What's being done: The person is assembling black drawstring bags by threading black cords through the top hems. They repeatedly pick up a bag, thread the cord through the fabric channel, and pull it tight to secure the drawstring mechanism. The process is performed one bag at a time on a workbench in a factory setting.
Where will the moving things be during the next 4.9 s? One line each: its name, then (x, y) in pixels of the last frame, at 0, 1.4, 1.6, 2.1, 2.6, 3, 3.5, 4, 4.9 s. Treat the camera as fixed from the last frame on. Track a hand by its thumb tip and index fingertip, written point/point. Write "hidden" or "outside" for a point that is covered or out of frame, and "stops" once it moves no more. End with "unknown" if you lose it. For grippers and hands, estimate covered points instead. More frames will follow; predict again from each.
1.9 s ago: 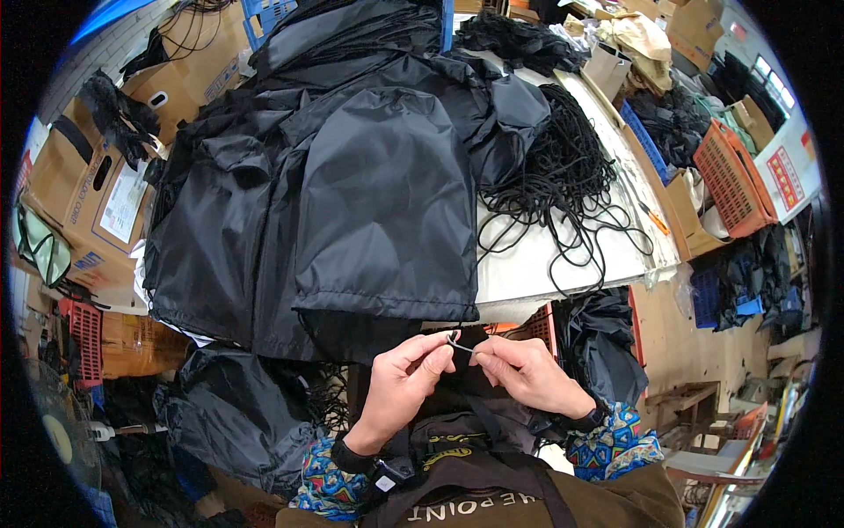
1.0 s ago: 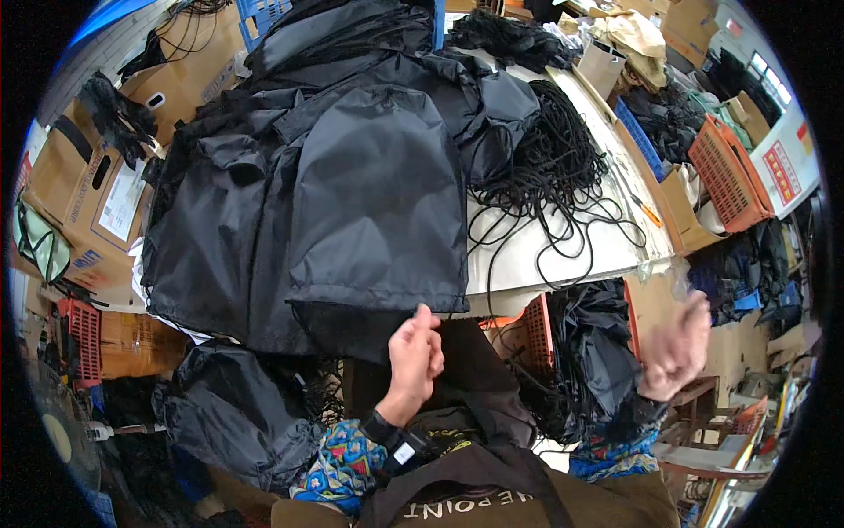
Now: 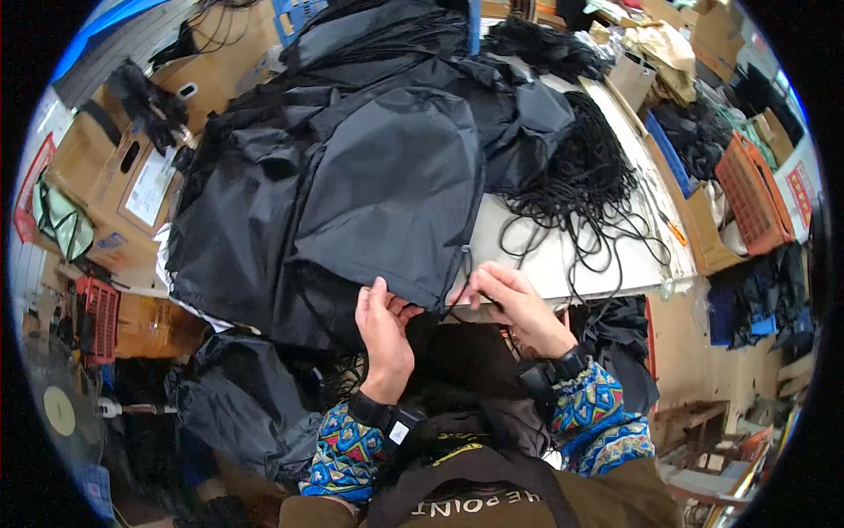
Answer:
black drawstring bag: (393, 198) (401, 199) (402, 201) (406, 203) (380, 176) (443, 173) (435, 122) (535, 177) (407, 189)
metal wire threading tool: (477, 304) (547, 361) (548, 358) (601, 339) (541, 310) (468, 285) (417, 179) (716, 266) (514, 271)
black cord: (464, 271) (461, 314) (463, 314) (500, 298) (489, 290) (496, 292) (518, 305) (682, 269) (480, 285)
left hand: (382, 275)/(392, 286) (433, 292)/(441, 298) (442, 295)/(448, 305) (470, 295)/(470, 306) (359, 235)/(373, 253) (480, 295)/(481, 313) (482, 262)/(474, 254) (451, 289)/(445, 291) (453, 312)/(450, 309)
right hand: (479, 271)/(473, 289) (477, 329)/(478, 324) (477, 327)/(479, 324) (535, 310)/(523, 296) (569, 325)/(566, 316) (499, 298)/(495, 308) (526, 274)/(528, 248) (709, 251)/(673, 247) (485, 248)/(472, 262)

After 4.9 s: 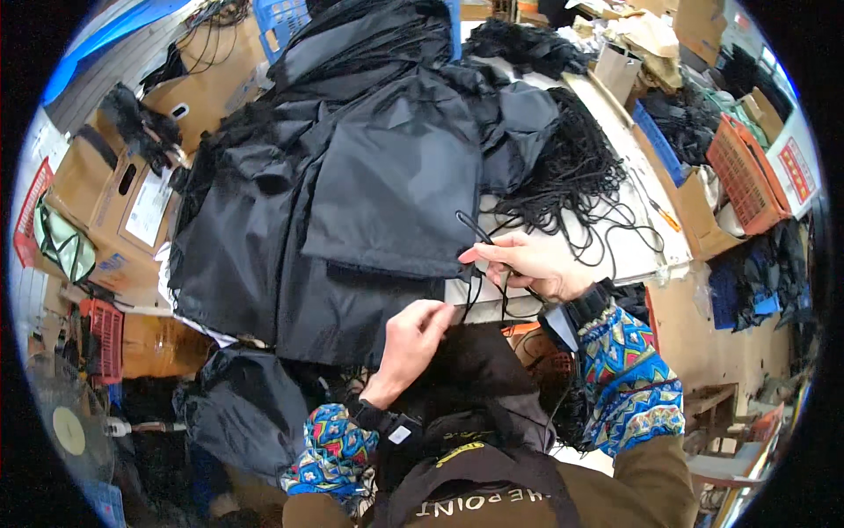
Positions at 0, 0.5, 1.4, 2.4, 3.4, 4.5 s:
black drawstring bag: (398, 195) (402, 196) (409, 196) (408, 188) (472, 151) (244, 243)
metal wire threading tool: (508, 268) (488, 288) (558, 340) (505, 310) (748, 171) (660, 217)
black cord: (475, 284) (461, 265) (471, 300) (505, 306) (638, 192) (417, 263)
left hand: (451, 312)/(447, 310) (432, 291)/(435, 300) (457, 289)/(456, 305) (399, 243)/(427, 266) (427, 260)/(423, 269) (184, 326)/(186, 326)
right hand: (478, 247)/(466, 262) (459, 283)/(439, 281) (476, 314)/(477, 301) (527, 326)/(521, 317) (809, 204)/(797, 183) (665, 232)/(665, 223)

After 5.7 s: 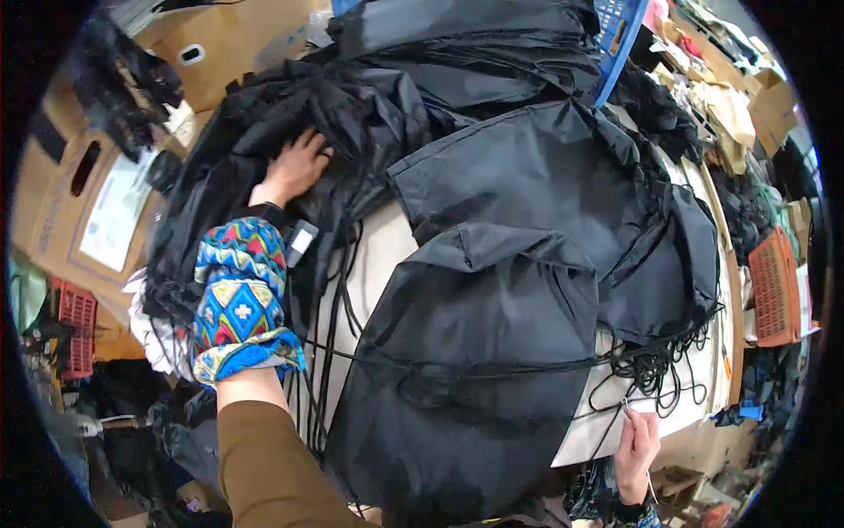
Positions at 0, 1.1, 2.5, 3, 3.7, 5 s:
black drawstring bag: (283, 145) (248, 235) (244, 246) stops
metal wire threading tool: (633, 422) (540, 393) (664, 386) (564, 424) (678, 459) hidden
black cord: (455, 376) (451, 439) (421, 506) stops
black cord: hidden hidden (609, 399) (563, 433) (639, 484) (711, 503)
left hand: (325, 156)/(322, 137) (343, 348)/(341, 333) (272, 332)/(270, 323) (535, 444)/(543, 430) (551, 517)/(566, 501) unknown
right hand: (629, 423)/(628, 413) (517, 406)/(529, 370) (632, 392)/(628, 375) (553, 437)/(554, 423) (694, 429)/(677, 433) (730, 382)/(725, 349)

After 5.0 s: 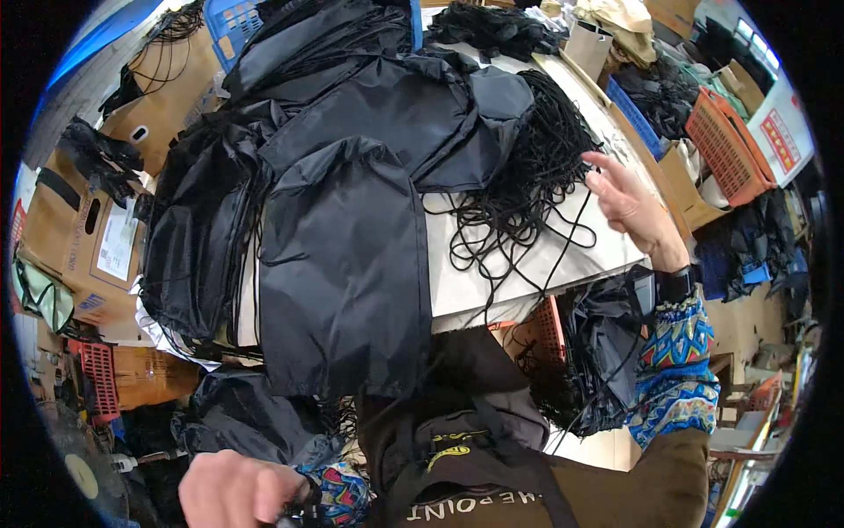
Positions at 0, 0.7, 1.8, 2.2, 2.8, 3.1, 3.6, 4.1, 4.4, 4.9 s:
black drawstring bag: (346, 271) (346, 271) (346, 271) (346, 271) (346, 271) (346, 271) (378, 217) (368, 229) (367, 219) (373, 212)
metal wire threading tool: hidden (457, 344) (459, 351) (456, 356) (500, 393) (687, 378) (535, 332) (433, 283) (436, 297) (431, 308)
black cord: (561, 257) (460, 326) (456, 324) (459, 323) (443, 363) (680, 360) (501, 319) (402, 278) (424, 291) (420, 300)
left hand: (210, 522)/outside (401, 344)/(407, 336) (419, 356)/(426, 351) (422, 357)/(427, 353) (403, 329)/(405, 328) (463, 345)/(457, 341) (409, 269)/(419, 241) (351, 346)/(360, 355) (382, 325)/(370, 325) (391, 313)/(401, 317)
right hand: (590, 176)/(585, 162) (453, 352)/(438, 351) (473, 364)/(463, 347) (469, 367)/(460, 350) (498, 400)/(485, 392) (667, 409)/(633, 414) (537, 341)/(523, 342) (431, 289)/(419, 274) (437, 313)/(437, 305) (419, 320)/(432, 323)

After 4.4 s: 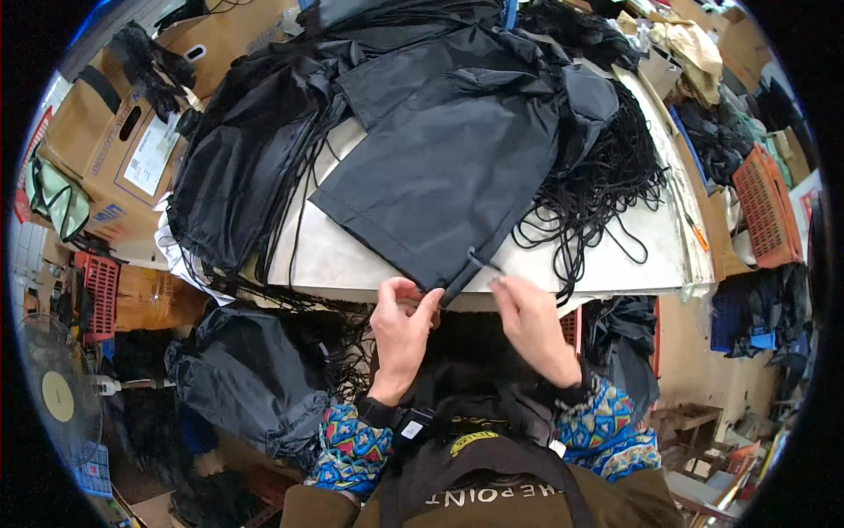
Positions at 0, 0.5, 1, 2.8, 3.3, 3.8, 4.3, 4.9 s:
black drawstring bag: (442, 178) (450, 173) (456, 173) (437, 145) (481, 152) (475, 128) (525, 150) (468, 160)
metal wire threading tool: (498, 273) (487, 284) (493, 286) (526, 324) (519, 299) (405, 138) (741, 258) (613, 293)
black cord: (488, 265) (478, 273) (485, 273) (495, 295) (531, 299) (522, 279) (667, 289) (532, 303)
left hand: (434, 291)/(420, 288) (449, 280)/(454, 286) (456, 280)/(462, 292) (396, 232)/(399, 251) (467, 236)/(475, 260) (506, 247)/(493, 251) (427, 257)/(428, 257) (397, 262)/(404, 235)
right hand: (496, 290)/(497, 282) (474, 294)/(483, 299) (485, 297)/(491, 299) (547, 337)/(544, 311) (542, 309)/(538, 301) (520, 298)/(524, 288) (760, 279)/(746, 264) (633, 293)/(617, 294)

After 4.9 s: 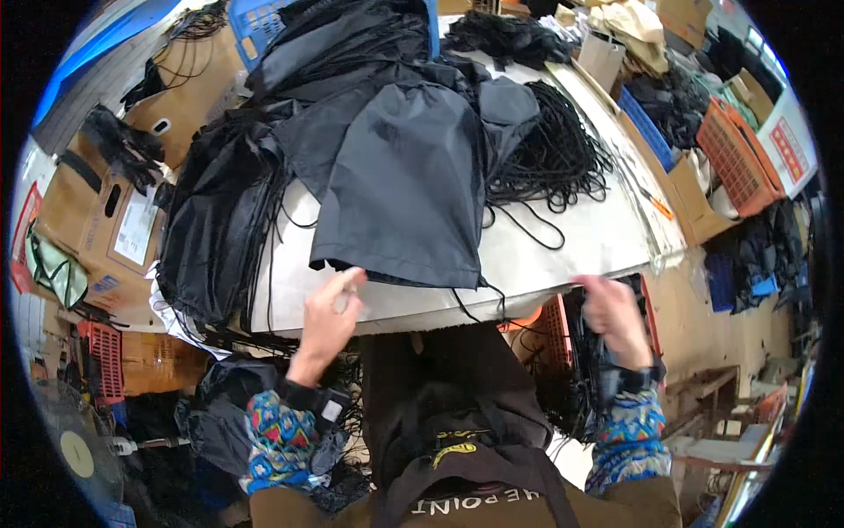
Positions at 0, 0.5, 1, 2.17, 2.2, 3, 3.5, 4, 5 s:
black drawstring bag: (402, 191) (400, 185) (399, 188) (394, 187) (395, 183) (406, 174) (438, 168) (461, 136) (387, 197)
metal wire threading tool: (574, 284) (479, 287) (481, 295) (492, 306) (493, 305) (521, 314) (382, 199) (546, 143) (738, 219)
black cord: (494, 310) (474, 280) (477, 291) (468, 295) (472, 292) (490, 298) (480, 297) (503, 214) (607, 206)
left hand: (356, 294)/(358, 270) (463, 293)/(460, 295) (441, 296)/(451, 304) (446, 287)/(456, 290) (449, 290)/(459, 293) (393, 257)/(413, 279) (476, 278)/(476, 290) (475, 303)/(472, 286) (292, 247)/(299, 238)
right hand: (592, 279)/(579, 284) (470, 295)/(474, 298) (467, 301)/(468, 302) (482, 314)/(484, 309) (477, 311)/(481, 306) (530, 320)/(529, 316) (490, 311)/(485, 307) (541, 155)/(514, 157) (744, 227)/(738, 219)

